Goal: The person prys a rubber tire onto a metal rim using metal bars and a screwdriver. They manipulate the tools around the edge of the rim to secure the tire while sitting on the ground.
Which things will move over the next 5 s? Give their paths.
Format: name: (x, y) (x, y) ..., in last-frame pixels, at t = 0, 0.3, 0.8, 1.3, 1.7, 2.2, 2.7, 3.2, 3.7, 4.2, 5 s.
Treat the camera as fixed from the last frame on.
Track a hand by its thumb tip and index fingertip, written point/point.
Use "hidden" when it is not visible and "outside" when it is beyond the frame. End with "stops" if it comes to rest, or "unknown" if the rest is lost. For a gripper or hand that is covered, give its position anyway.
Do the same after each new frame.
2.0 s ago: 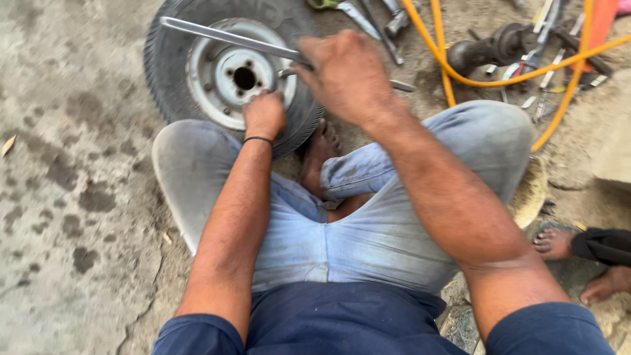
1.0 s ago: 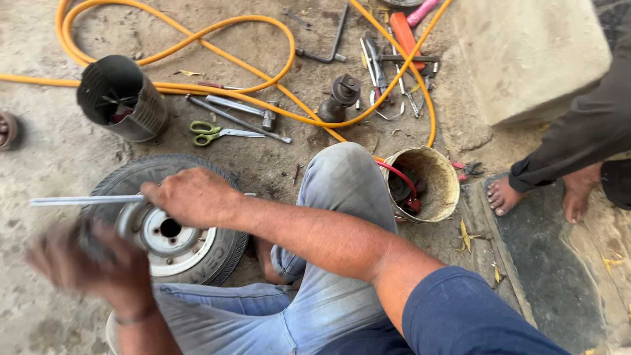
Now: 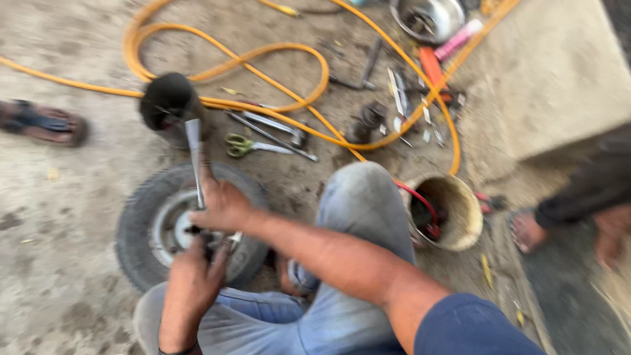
metal T-handle socket wrench: (201, 197) (208, 211) (209, 177) (220, 233) (223, 189) (207, 186) (216, 219) (230, 193) (218, 213) (234, 226) (251, 225)
left hand: (222, 243)/(208, 246) (194, 189)/(182, 187) (194, 229)/(189, 228) (206, 235)/(197, 228) (202, 236)/(187, 200) (213, 255)/(202, 229) (138, 213)/(141, 213) (199, 207)/(203, 195) (244, 227)/(240, 212) (239, 206)/(239, 218) (266, 201)/(262, 208)
right hand: (192, 210)/(204, 145) (232, 213)/(215, 200) (229, 162)/(223, 109) (235, 229)/(224, 226) (237, 171)/(217, 134) (202, 177)/(210, 143) (192, 197)/(193, 165) (225, 162)/(229, 152) (179, 209)/(141, 152) (242, 326)/(237, 318) (256, 348)/(259, 326)

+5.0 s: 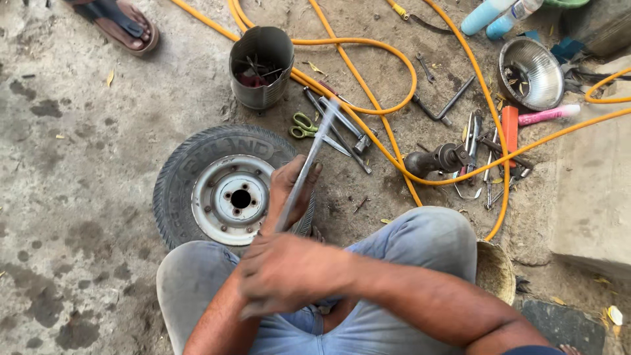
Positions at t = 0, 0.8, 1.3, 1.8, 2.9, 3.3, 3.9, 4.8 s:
metal T-handle socket wrench: (299, 185) (299, 165) (298, 167) (320, 178) (323, 164) (316, 187) (315, 171) (289, 172)
left hand: (319, 168)/(310, 173) (326, 157)/(311, 165) (317, 158)/(302, 166) (330, 180)/(322, 176) (336, 177)/(331, 173) (330, 180)/(321, 180) (325, 184)/(314, 173) (299, 176)/(292, 172)
right hand: (261, 307)/(268, 286) (327, 219)/(328, 204) (319, 242)/(330, 225) (316, 209)/(326, 188) (336, 212)/(339, 207) (305, 239)/(308, 222) (305, 196)/(321, 162) (310, 176)/(329, 154)

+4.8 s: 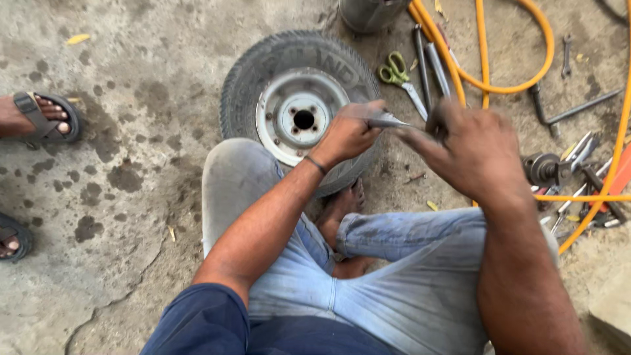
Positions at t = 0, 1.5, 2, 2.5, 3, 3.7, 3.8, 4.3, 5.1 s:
metal T-handle socket wrench: (385, 120) (395, 76) (397, 62) (400, 79) (391, 70) (386, 83) (399, 71) (384, 95) (365, 83)
left hand: (387, 129)/(381, 122) (331, 119)/(334, 105) unknown
right hand: (412, 133)/(443, 121) (399, 79)/(410, 75) (407, 91)/(424, 83) (442, 58)/(475, 43) (407, 104)/(405, 88) (378, 67)/(425, 6) (376, 75)/(397, 5) (427, 53)/(418, 28) (403, 82)/(380, 68)

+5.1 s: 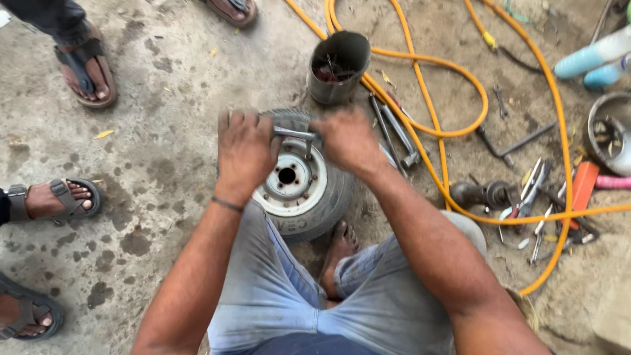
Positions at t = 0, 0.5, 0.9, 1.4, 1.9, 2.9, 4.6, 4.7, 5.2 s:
metal T-handle socket wrench: (306, 136) (336, 132) (315, 135) (332, 123) (324, 131) (318, 133) (307, 119) (317, 112) (342, 139)
left hand: (282, 139)/(274, 131) (327, 176)/(314, 169) (310, 152)/(297, 151) (332, 175)/(322, 171) (297, 137)/(293, 128) (307, 145)/(288, 135) (329, 123)/(333, 119) (322, 132)/(325, 125) (342, 149)/(341, 149)
right hand: (337, 131)/(318, 124) (326, 131)/(332, 93) (334, 140)/(321, 125) (327, 126)/(327, 101) (335, 123)/(344, 96) (327, 127)/(322, 114) (287, 142)/(295, 121) (293, 154)/(298, 135) (324, 130)/(333, 120)

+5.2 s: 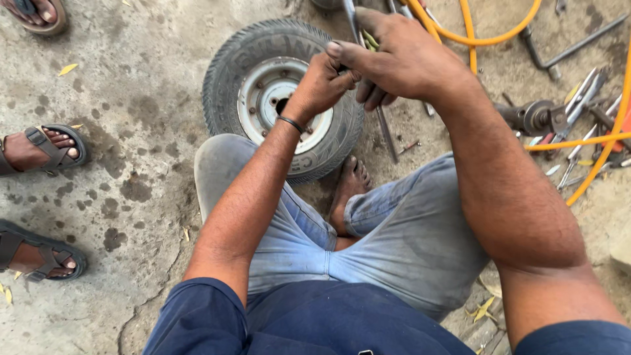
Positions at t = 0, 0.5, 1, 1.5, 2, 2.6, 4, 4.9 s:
metal T-handle socket wrench: (363, 59) (327, 56) (327, 45) (337, 74) (352, 64) (318, 34) (306, 41) (310, 67)
left hand: (361, 72)/(359, 72) (341, 61)/(340, 66) (339, 63)/(344, 64) (346, 75)/(348, 68) (286, 99)/(279, 94) (303, 118)/(310, 95) (309, 135)/(289, 108) (287, 110)/(275, 79)
right hand: (341, 48)/(352, 31) (354, 19)/(374, 15) (332, 39)/(352, 38) (341, 87)/(350, 69) (359, 78)/(362, 70) (313, 38)/(317, 26) (330, 4)/outside (331, 34)/(321, 17)

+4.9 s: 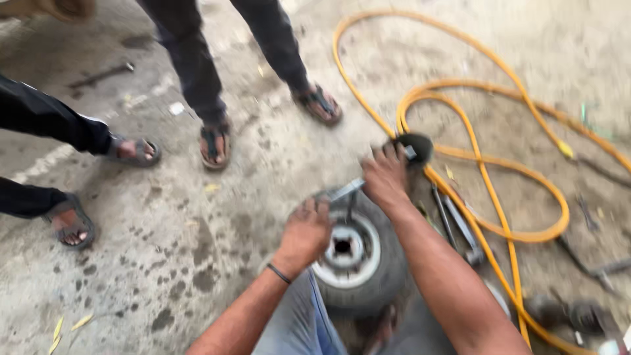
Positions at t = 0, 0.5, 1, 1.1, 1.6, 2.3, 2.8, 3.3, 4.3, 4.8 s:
metal T-handle socket wrench: (350, 187) (358, 190) (353, 181) (350, 176) (352, 184) (359, 173) (350, 172) (363, 186) (377, 164) (367, 169)
left hand: (326, 213)/(323, 190) (355, 217)/(346, 219) (366, 222)/(358, 208) (376, 224)/(370, 219) (359, 200)/(349, 200) (326, 206)/(317, 188) (340, 186)/(329, 156) (334, 188)/(322, 170) (353, 187)/(342, 178) (359, 160)/(355, 144)
right hand: (370, 170)/(365, 158) (351, 179)/(362, 154) (361, 165)/(349, 142) (363, 152)/(360, 123) (358, 180)/(346, 171) (366, 184)/(378, 157) (347, 174)/(341, 175) (359, 173)/(351, 167) (401, 132)/(411, 96) (360, 183)/(356, 173)

